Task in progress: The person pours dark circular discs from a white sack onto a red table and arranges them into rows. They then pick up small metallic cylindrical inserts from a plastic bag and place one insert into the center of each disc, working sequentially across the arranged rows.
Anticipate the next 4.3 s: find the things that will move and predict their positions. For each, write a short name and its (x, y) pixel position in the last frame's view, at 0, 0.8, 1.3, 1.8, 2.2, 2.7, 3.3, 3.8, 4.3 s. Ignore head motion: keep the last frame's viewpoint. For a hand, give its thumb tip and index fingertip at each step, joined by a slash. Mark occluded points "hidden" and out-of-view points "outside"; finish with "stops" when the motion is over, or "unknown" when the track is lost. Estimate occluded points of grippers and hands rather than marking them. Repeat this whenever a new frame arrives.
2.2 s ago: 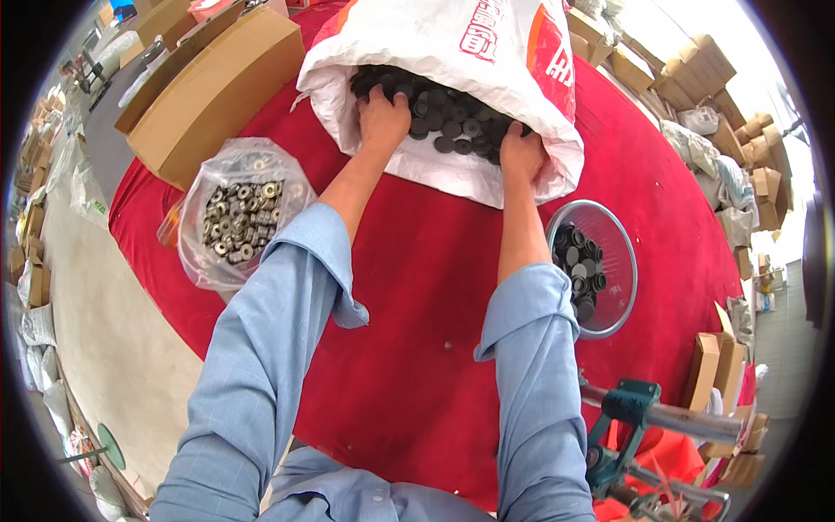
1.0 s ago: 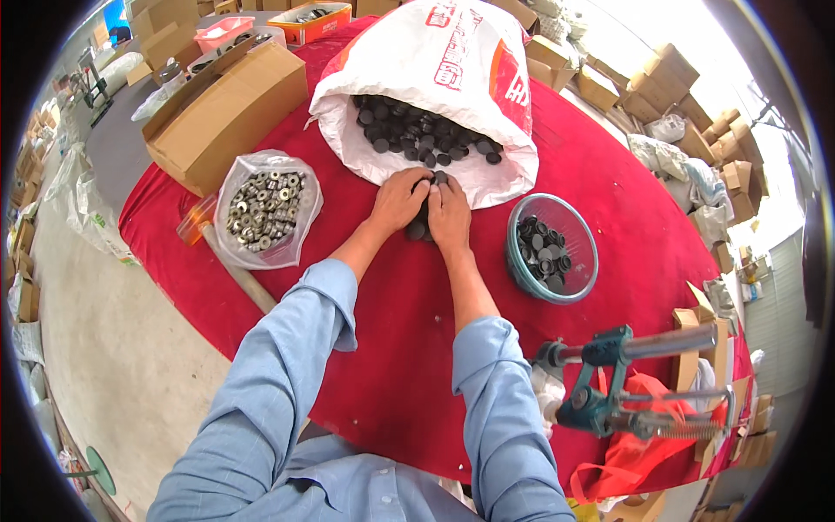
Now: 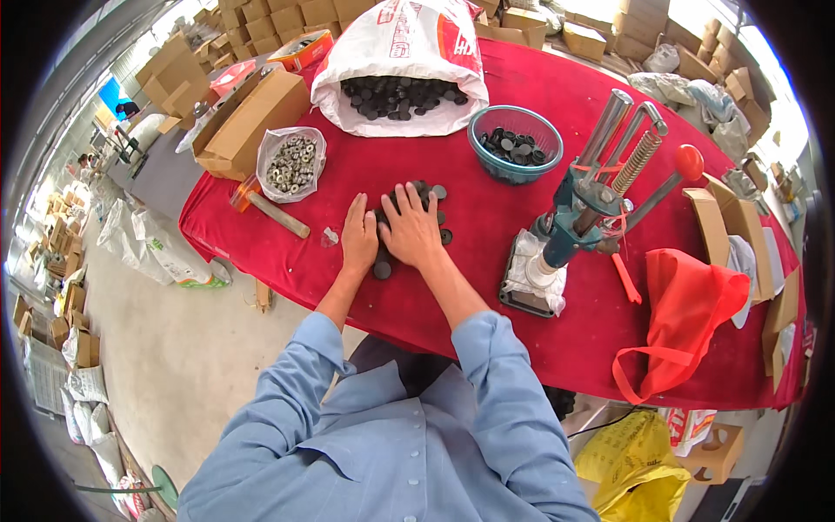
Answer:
left hand: (368, 213)/(363, 196) (415, 255)/(424, 228) (404, 220)/(408, 191) (412, 188)/(420, 169) (409, 174)/(411, 166) (397, 185)/(395, 177) (389, 176)/(393, 180) (363, 194)/(363, 188) (378, 222)/(380, 208)
right hand: (384, 228)/(388, 195) (417, 283)/(430, 241) (412, 220)/(423, 185) (458, 207)/(461, 193) (470, 203)/(471, 192) (435, 215)/(437, 203) (475, 187)/(478, 182) (416, 209)/(413, 197) (416, 207)/(416, 196)

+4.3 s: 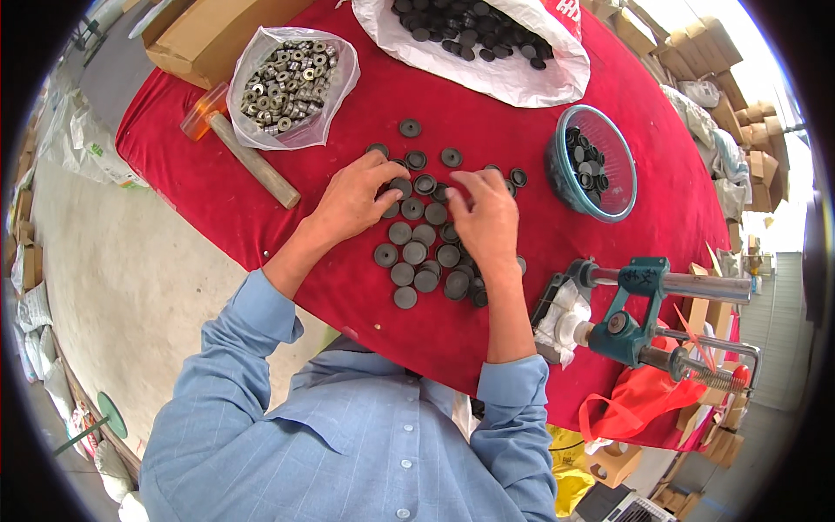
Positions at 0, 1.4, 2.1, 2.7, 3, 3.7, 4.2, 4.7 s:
left hand: (395, 194)/(402, 177) (384, 210)/(388, 193) (409, 221)/(410, 206) (427, 246)/(429, 223) (421, 246)/(428, 225) (393, 232)/(404, 207) (354, 232)/(355, 216) (396, 242)/(401, 222)
right hand: (452, 193)/(457, 177) (457, 192)/(458, 187) (495, 237)/(505, 215) (539, 228)/(543, 219) (502, 244)/(512, 231) (528, 259)/(534, 246) (486, 259)/(495, 245) (493, 252)/(498, 236)

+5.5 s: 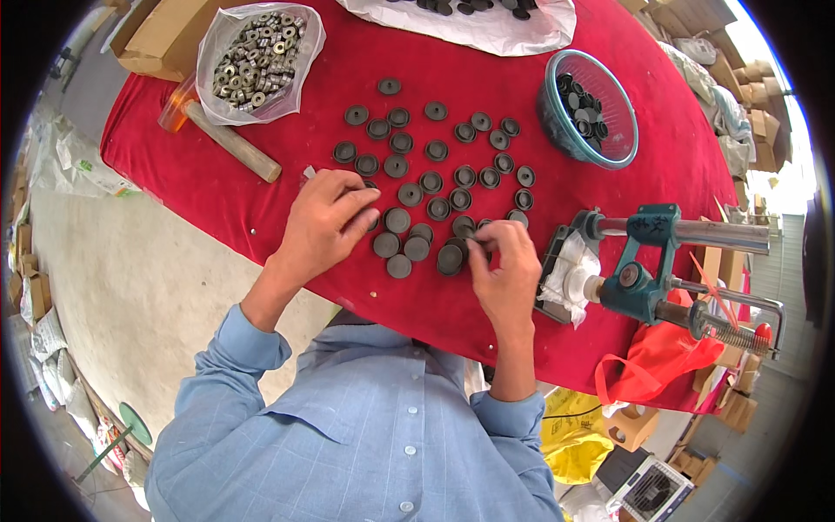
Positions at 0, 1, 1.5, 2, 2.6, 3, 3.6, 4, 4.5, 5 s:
left hand: (373, 218)/(379, 195) (395, 232)/(404, 212) (348, 240)/(350, 233) (379, 264)/(393, 236) (371, 271)/(370, 264) (370, 285)/(373, 278) (356, 246)/(362, 232) (328, 225)/(330, 207) (362, 224)/(366, 207) (374, 238)/(379, 227)
right hand: (475, 247)/(484, 240) (459, 289)/(474, 274) (455, 293)/(464, 272) (424, 266)/(422, 242) (423, 295)/(426, 274) (411, 299)/(417, 269) (424, 306)/(430, 293) (486, 297)/(492, 290) (473, 272)/(485, 253) (486, 234)/(493, 222)

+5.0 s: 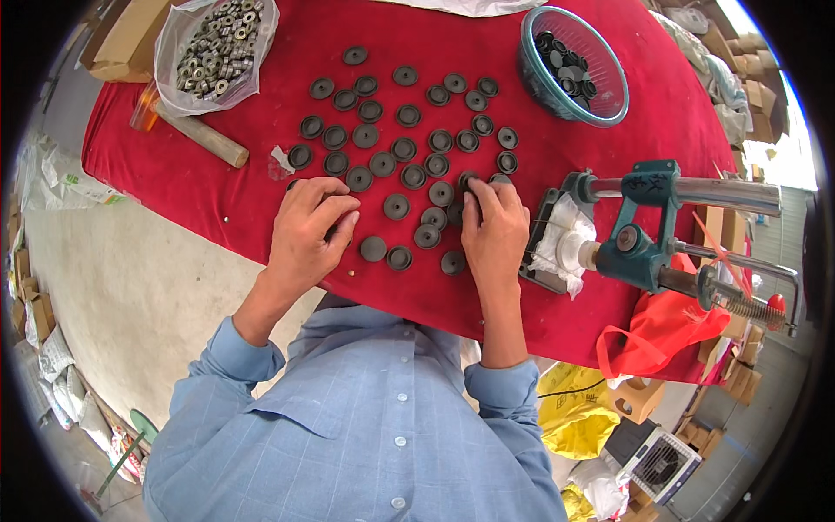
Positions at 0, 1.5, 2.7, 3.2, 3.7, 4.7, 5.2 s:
bunch of dark plastic discs: (404, 159) (404, 159) (400, 163) (402, 157) (404, 142) stops
left hand: (346, 215)/(349, 203) (336, 248)/(309, 189) (354, 264)/(310, 171) (380, 257)/(345, 152) (370, 200)/(329, 113) (353, 91)/(347, 53) (248, 52)/(239, 22)
right hand: (466, 201)/(472, 188) (500, 243)/(513, 225) (384, 278)/(429, 213) (383, 261)/(435, 192) (437, 198)/(489, 146) (478, 110)/(500, 77) (335, 299)/(323, 242)

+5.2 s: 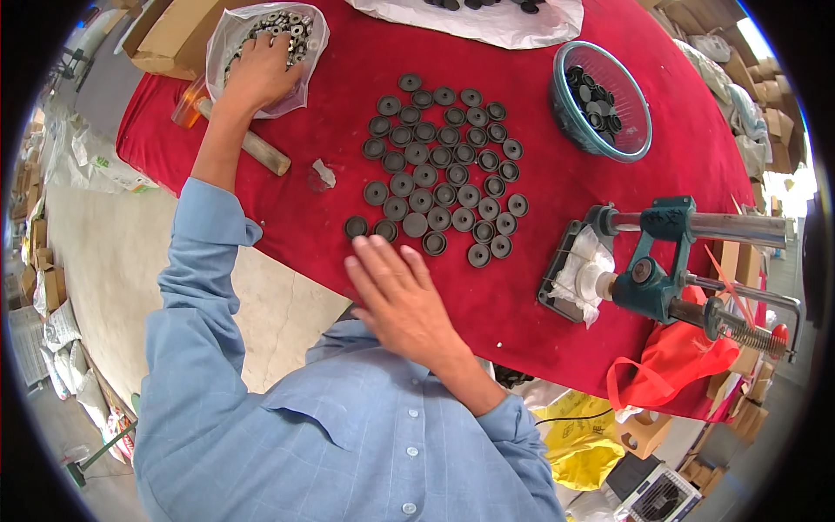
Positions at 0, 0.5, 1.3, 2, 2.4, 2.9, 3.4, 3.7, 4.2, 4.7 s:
handful of metal inserts: hidden hidden hidden hidden hidden hidden hidden (273, 42) (243, 36) (394, 176)
clear plastic bag of metal inserts: (267, 59) (267, 59) (267, 59) (267, 59) (267, 59) (240, 44) (267, 52) (269, 57) (259, 64) (259, 64)
left hand: (293, 64)/(284, 33) (301, 59)/(284, 28) (300, 56)/(297, 35) (287, 40)/(278, 27) (288, 45)/(282, 31) (292, 23)/(282, 15) (309, 38)/(291, 17) (303, 26)/(292, 15) (251, 6)/(260, 6) (378, 127)/(397, 137)
right hand: (361, 311)/(355, 256) (393, 262)/(400, 220) (428, 241)/(435, 221) (426, 283)/(428, 269) (294, 143)/(320, 166) (268, 60)/(268, 81) (263, 173)/(273, 172) (304, 266)/(307, 258) (354, 276)/(349, 275) (405, 226)/(412, 191)

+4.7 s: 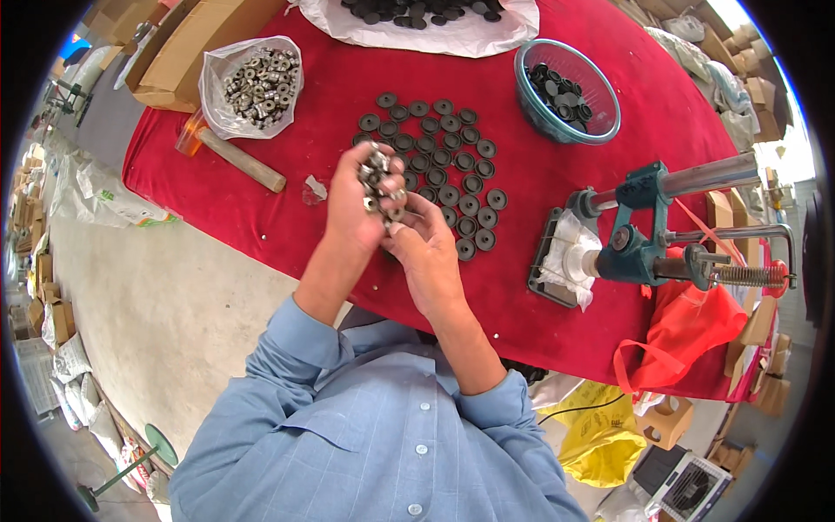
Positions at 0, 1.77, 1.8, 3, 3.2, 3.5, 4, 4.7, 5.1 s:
handful of metal inserts: (380, 183) (483, 209) (479, 207) (417, 211) (405, 230) (415, 280) (425, 299) (425, 300) (428, 293)
small round metal insert: hidden hidden hidden (436, 229) (425, 250) (510, 214) (497, 198) (500, 202) (493, 201)
left hand: (361, 140)/(379, 147) (464, 170)/(486, 160) (458, 168)/(483, 158) (398, 182)/(419, 175) (385, 200)/(406, 192) (403, 249)/(425, 248) (420, 270)/(443, 275) (418, 271)/(441, 276) (419, 270)/(443, 266)
right hand: (392, 227)/(398, 196) (501, 198)/(491, 175) (489, 195)/(484, 173) (431, 237)/(441, 213) (424, 254)/(435, 233) (507, 216)/(512, 204) (504, 205)/(504, 194) (510, 230)/(503, 200) (482, 251)/(476, 225)

